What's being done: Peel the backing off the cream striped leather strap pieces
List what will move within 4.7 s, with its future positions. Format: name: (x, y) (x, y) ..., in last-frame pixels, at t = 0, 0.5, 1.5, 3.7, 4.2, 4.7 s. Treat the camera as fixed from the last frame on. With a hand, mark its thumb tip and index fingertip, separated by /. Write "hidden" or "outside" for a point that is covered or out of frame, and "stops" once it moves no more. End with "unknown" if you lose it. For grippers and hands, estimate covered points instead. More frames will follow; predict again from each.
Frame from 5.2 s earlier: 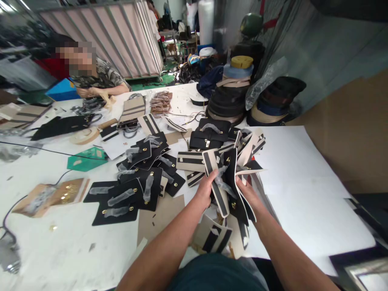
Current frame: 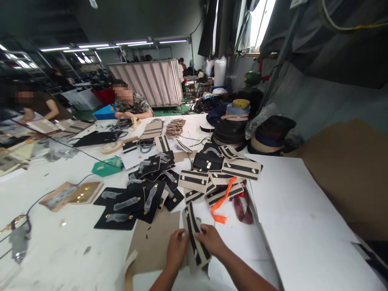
cream panel with black stripes: (195, 236) (232, 154) (237, 155) (338, 227) hidden hidden
cream panel with black stripes: (242, 168) (242, 168) (245, 173) (298, 242) hidden hidden
cream panel with black stripes: (194, 180) (194, 180) (197, 182) hidden hidden (271, 249)
left hand: (186, 233)/(184, 231) (193, 192)/(188, 182) (193, 182)/(191, 169) unknown
right hand: (197, 233)/(201, 236) (234, 151)/(238, 153) (247, 167)/(251, 166) (319, 268)/(308, 253) unknown

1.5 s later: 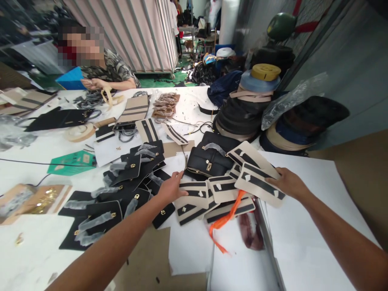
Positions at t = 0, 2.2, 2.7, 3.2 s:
cream panel with black stripes: (259, 185) outside hidden hidden
cream panel with black stripes: (193, 194) hidden hidden outside
right hand: (265, 180)/(270, 176) outside unknown

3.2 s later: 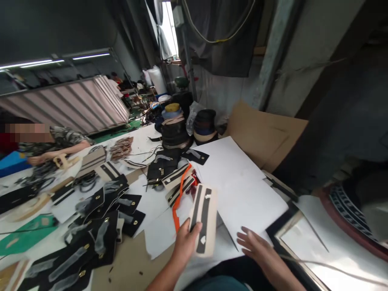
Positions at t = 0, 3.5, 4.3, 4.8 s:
orange ribbon bundle with dark red scrap: (183, 192) (186, 174) (182, 176) (184, 176)
left hand: (202, 221)/(201, 220) (183, 182)/(186, 184) (194, 188)/(189, 176) (190, 184)/(192, 181)
right hand: (249, 224)/(239, 223) (217, 220)/(217, 228) (198, 180)/(194, 172) (186, 164)/(185, 164)

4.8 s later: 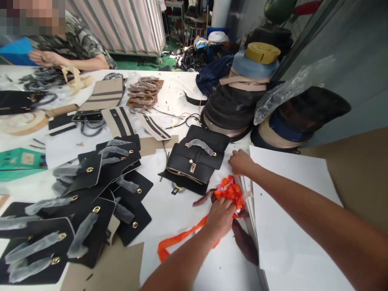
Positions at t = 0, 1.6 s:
orange ribbon bundle with dark red scrap: (228, 196) (186, 279)
left hand: (232, 214)/(236, 210) (187, 253)/(188, 237)
right hand: (232, 171)/(231, 170) (193, 272)/(188, 227)

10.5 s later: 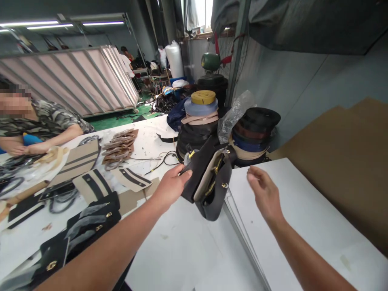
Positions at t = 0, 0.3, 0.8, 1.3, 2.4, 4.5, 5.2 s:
black handbag with gold clasp: (207, 179) (217, 194) (221, 161) (220, 161) (218, 162) (229, 166) (229, 166)
left hand: (193, 171)/(192, 175) (218, 197)/(221, 200) (199, 183)/(192, 179) (209, 167)/(202, 161) (208, 165)/(202, 160) outside unknown
right hand: (243, 178)/(245, 169) (218, 221)/(223, 196) (231, 149)/(232, 151) (237, 143)/(242, 154) (221, 156)/(220, 145) outside/(222, 290) unknown

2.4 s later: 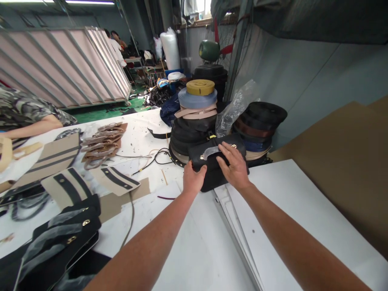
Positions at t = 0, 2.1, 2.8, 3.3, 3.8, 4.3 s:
black handbag with gold clasp: (217, 164) (228, 167) stops
left hand: (205, 167)/(198, 161) outside unknown
right hand: (221, 158)/(220, 145) outside unknown

